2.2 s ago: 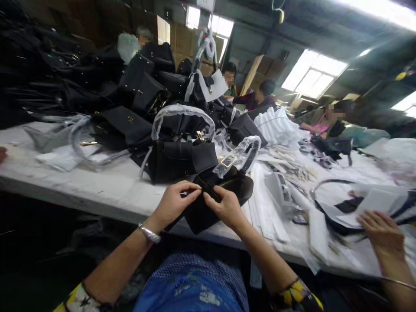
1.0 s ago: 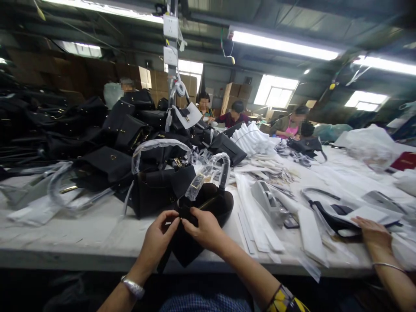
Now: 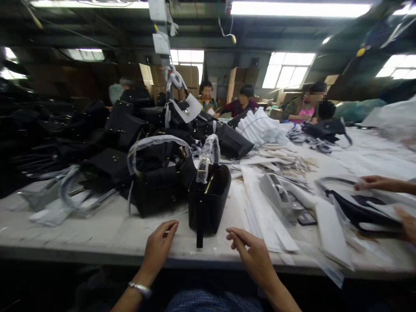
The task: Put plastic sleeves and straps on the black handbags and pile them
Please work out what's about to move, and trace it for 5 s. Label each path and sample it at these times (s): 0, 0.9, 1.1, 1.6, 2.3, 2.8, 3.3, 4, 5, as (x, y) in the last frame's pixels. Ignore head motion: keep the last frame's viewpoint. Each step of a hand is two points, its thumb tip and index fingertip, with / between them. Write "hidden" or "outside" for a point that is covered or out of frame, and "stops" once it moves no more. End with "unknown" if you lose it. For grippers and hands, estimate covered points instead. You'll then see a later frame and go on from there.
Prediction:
black handbag with plastic-wrapped handle: (209, 199) (209, 199) (209, 199) (209, 199) (209, 199) (204, 197) (206, 197) (206, 193) (205, 192)
clear plastic sleeve: hidden hidden hidden (180, 236) (164, 288) (170, 277) (174, 286) (193, 232) (187, 224)
left hand: (175, 226)/(179, 225) (174, 224)/(176, 219) (173, 221)/(174, 222) (178, 235)/(178, 234) (180, 258)/(176, 265) (177, 269)/(177, 268) (183, 262)/(187, 257) (190, 218)/(194, 217) (186, 216)/(190, 213)
right hand: (233, 235)/(227, 231) (195, 242)/(190, 243) (194, 246)/(190, 244) (185, 232)/(185, 225) (196, 231)/(197, 234) (189, 231)/(190, 234) (194, 230)/(195, 234) (201, 218)/(198, 218) (187, 206)/(194, 221)

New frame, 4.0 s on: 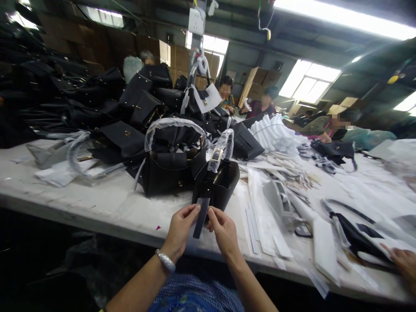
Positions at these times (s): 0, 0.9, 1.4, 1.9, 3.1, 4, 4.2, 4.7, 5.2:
clear plastic sleeve: (200, 220) (196, 212) (201, 208) (196, 216) (202, 219) hidden hidden (205, 210) (202, 215)
left hand: (200, 207)/(202, 207) (197, 204)/(199, 202) (197, 219)/(200, 211) (193, 233)/(200, 221) (208, 220)/(206, 223) unknown
right hand: (211, 209)/(205, 208) (199, 195)/(203, 210) unknown

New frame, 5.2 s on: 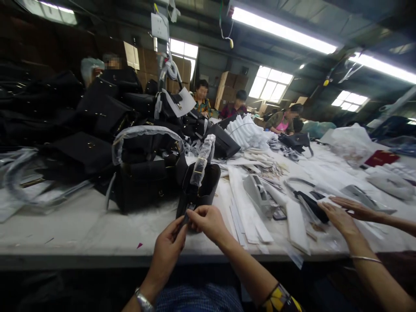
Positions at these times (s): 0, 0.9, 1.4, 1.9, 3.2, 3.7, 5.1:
left hand: (189, 225)/(187, 216) (189, 223)/(191, 234) (185, 222)/(188, 233) (184, 222)/(188, 235) (193, 219)/(193, 220) (193, 221)/(192, 221) (189, 220)/(190, 233)
right hand: (186, 209)/(189, 223) (186, 219)/(181, 217) (196, 209)/(182, 214) unknown

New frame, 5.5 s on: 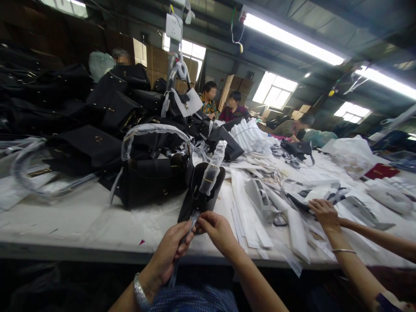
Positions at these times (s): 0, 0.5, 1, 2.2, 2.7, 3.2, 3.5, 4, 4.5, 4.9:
black handbag with plastic-wrapped handle: (202, 193) (202, 194) (201, 193) (195, 199) (194, 199) (195, 199) (194, 196) (199, 199) (223, 175) (226, 176)
left hand: (193, 221)/(196, 230) (197, 223)/(198, 234) (194, 221)/(196, 232) (194, 221)/(197, 233) (193, 220)/(196, 232) (192, 222)/(196, 234) (187, 222)/(192, 233) (194, 221)/(200, 229) (175, 194)/(174, 186) (196, 190)/(189, 173)
right hand: (199, 219)/(196, 223) (193, 219)/(190, 222) (197, 221)/(188, 219) (189, 206)/(189, 209) unknown

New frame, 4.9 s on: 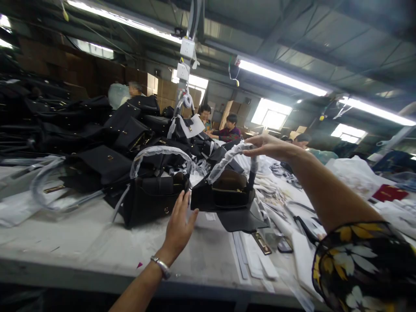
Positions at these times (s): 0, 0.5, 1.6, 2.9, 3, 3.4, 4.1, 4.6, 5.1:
black handbag with plastic-wrapped handle: (224, 195) (232, 190) (220, 227) (210, 212) (210, 212) (211, 209) (214, 208) (213, 206) (214, 210)
clear plastic sleeve: hidden hidden hidden hidden hidden hidden (157, 233) (162, 237) (187, 236)
left hand: (196, 208)/(190, 191) (208, 178)/(203, 163) (186, 228)/(186, 233) (164, 226)/(167, 223) (168, 225)/(169, 222) (170, 221)/(171, 223) (164, 228)/(162, 218) (168, 234)/(167, 223) (192, 229)/(190, 226)
right hand: (244, 153)/(239, 151) (261, 125)/(250, 122) (243, 239)/(259, 224) (199, 225)/(201, 233) (198, 222)/(200, 229) (201, 214)/(200, 223) (194, 206)/(189, 207) (194, 205)/(190, 205) (201, 225)/(194, 237)

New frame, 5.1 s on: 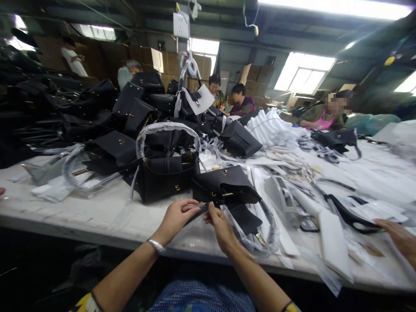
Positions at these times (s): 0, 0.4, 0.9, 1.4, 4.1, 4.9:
black handbag with plastic-wrapped handle: (224, 189) (230, 193) (229, 194) (228, 196) (224, 197) (226, 201)
clear plastic sleeve: (196, 214) (206, 213) (204, 214) (206, 221) (209, 227) (206, 237)
left hand: (201, 208)/(200, 205) (212, 208)/(212, 207) (203, 214)/(202, 215) (196, 226)/(203, 225) (209, 231)/(204, 235) (206, 238)/(207, 238)
right hand: (210, 204)/(204, 216) (208, 213)/(207, 211) (212, 214)/(208, 215) (213, 216)/(205, 221) (324, 241)/(319, 244) (209, 233)/(206, 243)

